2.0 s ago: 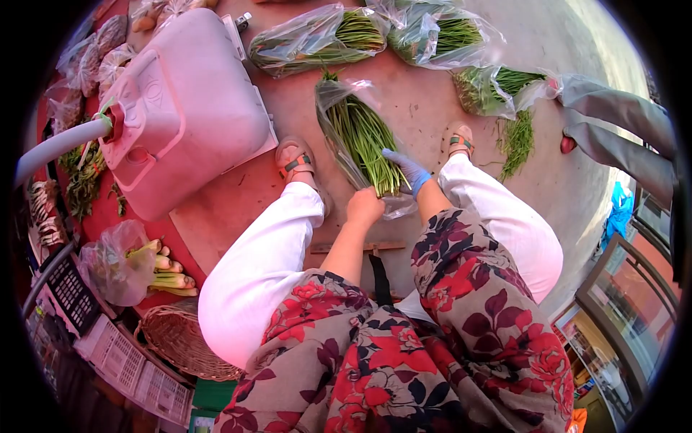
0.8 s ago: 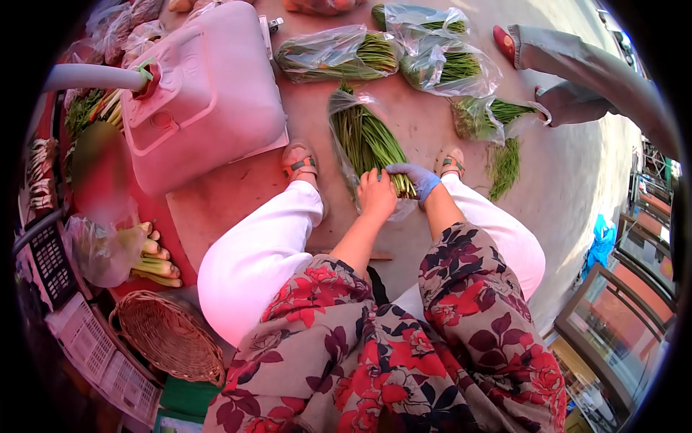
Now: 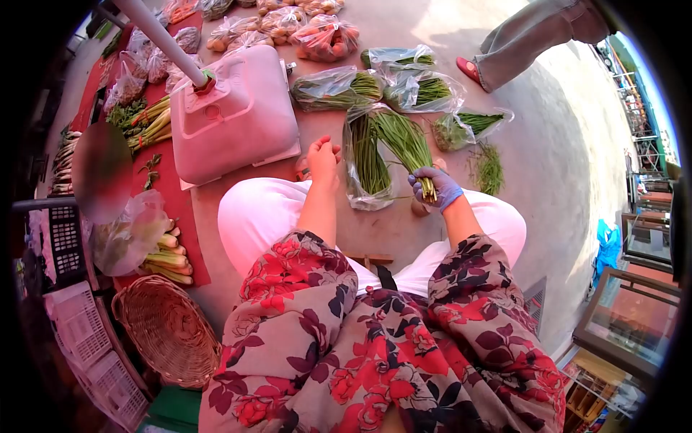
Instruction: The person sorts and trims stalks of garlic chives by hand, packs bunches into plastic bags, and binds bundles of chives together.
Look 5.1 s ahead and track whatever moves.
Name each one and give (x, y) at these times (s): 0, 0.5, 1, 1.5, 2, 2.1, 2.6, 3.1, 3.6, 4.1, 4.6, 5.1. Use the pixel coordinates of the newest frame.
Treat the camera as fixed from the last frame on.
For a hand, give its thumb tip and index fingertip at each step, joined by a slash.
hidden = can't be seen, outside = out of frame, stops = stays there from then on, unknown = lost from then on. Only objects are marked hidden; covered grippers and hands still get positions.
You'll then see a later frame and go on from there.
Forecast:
bunch of garlic chives: (404, 143) (447, 130) (420, 135) (418, 105) (443, 116) (448, 117) (445, 120) (436, 118) (441, 125) (444, 124) (445, 129) (449, 136)
left hand: (329, 143)/(327, 138) (412, 207)/(430, 152) (426, 154)/(454, 121) (437, 112)/(434, 101) (448, 112)/(464, 112) (450, 106)/(469, 111) (445, 100)/(467, 106) (448, 102)/(455, 102) (457, 116)/(453, 115) (457, 115)/(452, 119) (457, 112)/(463, 121) (438, 88)/(462, 113)
right hand: (415, 171)/(413, 175) (474, 183)/(464, 184) (464, 188)/(455, 178) (509, 72)/(481, 70) (461, 81)/(448, 86) (465, 81)/(452, 82) (462, 89)/(448, 86) (465, 79)/(465, 85) (476, 78)/(469, 78) (463, 84)/(450, 80) (473, 90)/(460, 81) (476, 90)/(462, 83)

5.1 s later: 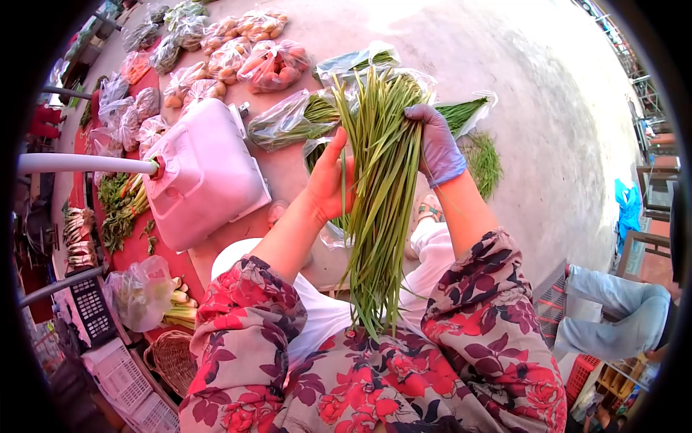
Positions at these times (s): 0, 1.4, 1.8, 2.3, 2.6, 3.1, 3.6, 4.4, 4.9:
bunch of garlic chives: (378, 189) (352, 190) (354, 190) (352, 190) (354, 193) (357, 190) (390, 198) (401, 200) (401, 199)
loose chive leaves: hidden hidden (418, 96) (420, 109) (441, 98) (468, 85) hidden hidden hidden
left hand: (348, 133)/(392, 151) (358, 161)/(381, 162) (362, 165)/(378, 165) (375, 177)/(375, 176) (378, 179)/(378, 177) (372, 185)/(377, 180) (410, 194)/(411, 191) (424, 204)/(425, 193) (423, 204)/(424, 195)
right hand: (408, 110)/(388, 105) (378, 144)/(379, 128) (422, 103)/(413, 100) (424, 111)/(425, 100) (387, 147)/(387, 140) (478, 92)/(473, 89) (545, 164)/(552, 162) (449, 161)/(444, 154) (442, 159)/(442, 152)

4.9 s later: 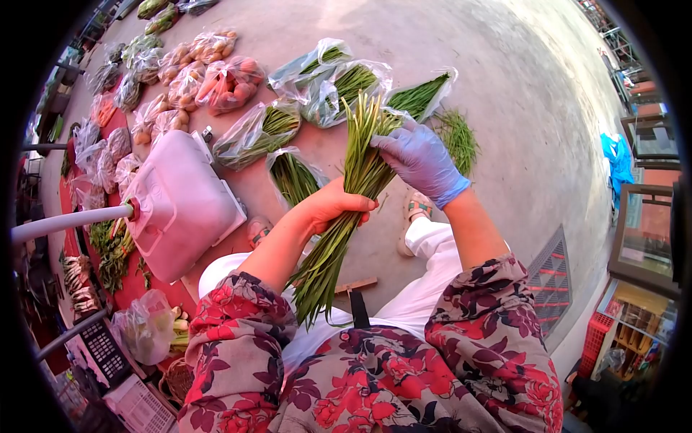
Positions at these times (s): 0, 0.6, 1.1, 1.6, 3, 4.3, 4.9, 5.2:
left hand: (373, 205)/(375, 194) (372, 205)/(376, 193) (375, 210)/(376, 198) (375, 204)/(377, 193) (376, 196)/(376, 187) (366, 172)/(371, 169) (358, 189)/(363, 185) (359, 185)/(364, 182)
right hand: (385, 153)/(384, 145) (396, 135)/(400, 130) (381, 147)/(376, 147) (381, 149)/(381, 153) (382, 143)/(382, 143) (381, 138)/(379, 145) (493, 102)/(486, 105) (442, 120)/(439, 126)

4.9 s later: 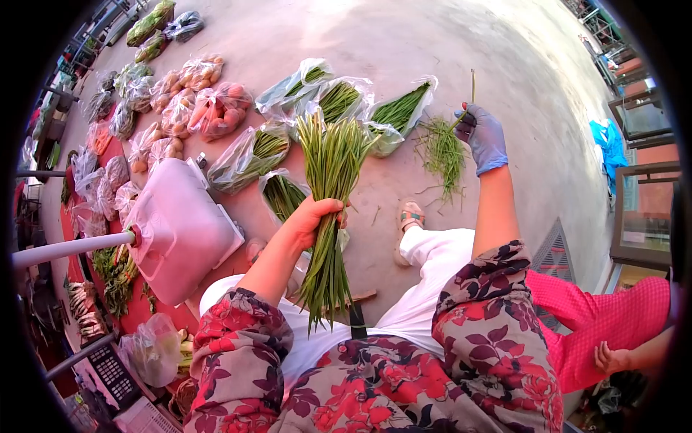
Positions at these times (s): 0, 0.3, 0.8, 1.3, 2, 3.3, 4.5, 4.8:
bunch of garlic chives: (329, 211) (327, 209) (333, 205) (333, 207) (328, 206) (387, 164) (347, 201) (349, 204)
clear plastic bag of chives: (283, 198) (283, 198) (283, 198) (283, 198) (283, 198) (283, 198) (300, 217) (288, 204)
left hand: (341, 205)/(346, 201) (341, 202)/(346, 198) (342, 195)/(347, 188) (350, 205)/(356, 194) (339, 199)/(343, 190) (218, 175)/(218, 169) (283, 229)/(285, 226) (262, 219)/(266, 215)
right hand: (467, 105)/(461, 110) (416, 131)/(415, 136) (393, 134)/(389, 139) (420, 116)/(416, 123) (401, 133)/(418, 127) (365, 128)/(367, 133) (323, 180)/(328, 165) (300, 230)/(299, 228)

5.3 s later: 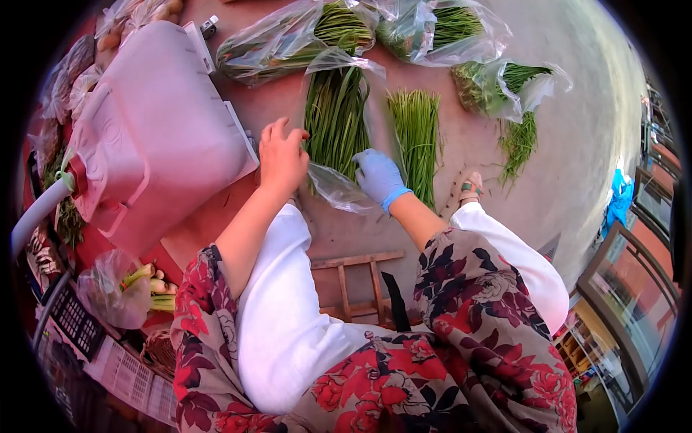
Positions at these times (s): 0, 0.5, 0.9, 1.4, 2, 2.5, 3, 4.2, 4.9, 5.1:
bunch of garlic chives: hidden hidden (335, 128) (347, 151) (327, 148) (305, 132) (438, 336) (619, 235) (585, 177) (587, 177)
clear plastic bag of chives: (339, 128) (338, 135) (333, 129) (345, 135) (344, 122) (341, 153) (368, 161) (431, 203) stops
single chive stalk: hidden hidden hidden hidden hidden hidden hidden hidden (630, 233) (645, 222)
left hand: (297, 148)/(303, 135) (304, 209)/(314, 210) (308, 220)/(316, 223) (318, 209)/(326, 207) (336, 177)/(345, 178) (312, 137)/(318, 141) (397, 413)/(397, 357) (586, 288)/(582, 261) (583, 212)/(573, 204) (585, 207)/(577, 201)
right hand: (360, 168)/(358, 160) (330, 174)/(348, 173) (316, 170)/(347, 161) (352, 171)/(347, 167) (324, 206)/(341, 164) (334, 234)/(334, 213) (368, 231)/(372, 209) (643, 239)/(609, 220) (626, 235)/(622, 237) (628, 235)/(623, 238)

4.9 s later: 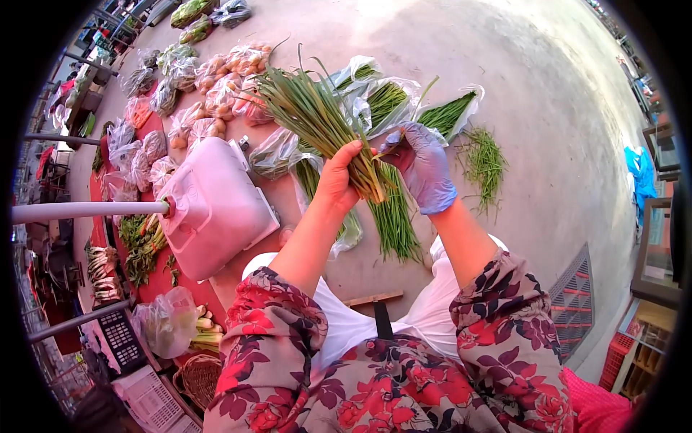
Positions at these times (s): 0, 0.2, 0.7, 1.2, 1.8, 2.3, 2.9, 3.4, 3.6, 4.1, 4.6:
bunch of garlic chives: (324, 130) (319, 129) (319, 118) (378, 121) (357, 138) (345, 125) (328, 122) (344, 109) (357, 100) (380, 107) (419, 121)
single chive stalk: (411, 121) (415, 103) (468, 96) hidden hidden hidden hidden hidden hidden hidden hidden
left hand: (354, 142)/(362, 145) (348, 139)/(355, 141) (355, 152)/(358, 152) (404, 183)/(404, 174) (367, 156)/(382, 157) (379, 162)/(380, 163) (374, 156)/(373, 153) (379, 173)/(370, 162) (381, 179)/(372, 165) (388, 187)/(378, 169) (392, 200)/(385, 184)
right hand: (409, 126)/(401, 129) (411, 124)/(405, 129) (470, 110)/(467, 117) (397, 136)/(403, 134) (380, 164)/(380, 167) (460, 131)/(478, 121) (378, 206)/(374, 192) (468, 113)/(462, 99) (454, 117)/(474, 106) (410, 131)/(413, 134) (449, 106)/(441, 115)

